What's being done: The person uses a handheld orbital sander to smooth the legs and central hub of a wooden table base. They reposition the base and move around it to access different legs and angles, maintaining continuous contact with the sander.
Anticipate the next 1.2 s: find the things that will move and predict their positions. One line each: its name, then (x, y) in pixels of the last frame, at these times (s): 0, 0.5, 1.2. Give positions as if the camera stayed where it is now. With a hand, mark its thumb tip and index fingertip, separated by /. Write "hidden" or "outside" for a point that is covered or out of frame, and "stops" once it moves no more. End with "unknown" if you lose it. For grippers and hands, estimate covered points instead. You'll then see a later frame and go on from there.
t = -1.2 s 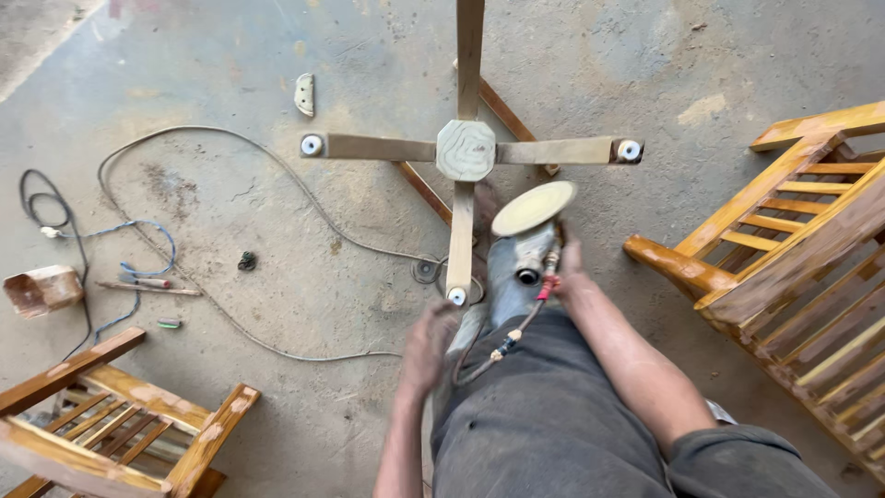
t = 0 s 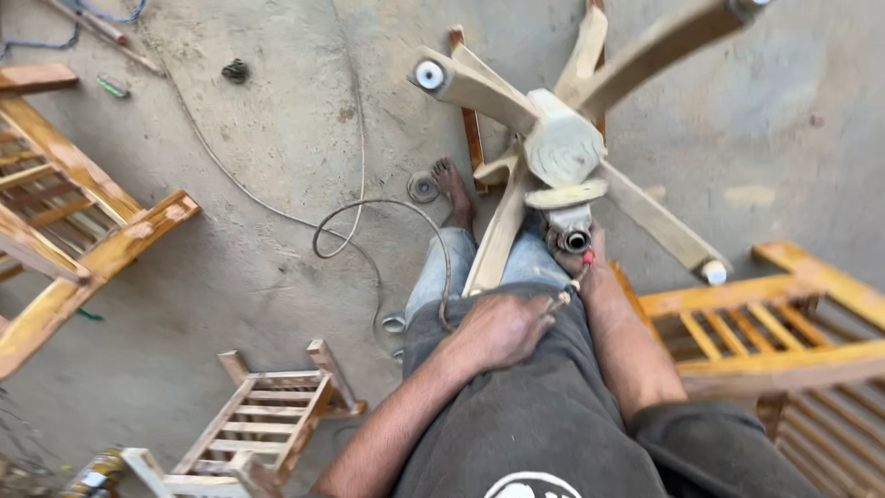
handheld sander with round pad: (568, 217) (593, 206) (621, 228)
grey sander cord with connectors: (445, 297) (455, 309) (459, 311)
left hand: (551, 321)/(542, 311) (578, 312)/(572, 300) (604, 361)/(599, 355)
right hand: (586, 201)/(561, 194) (582, 203)/(564, 199) (604, 229)/(581, 223)

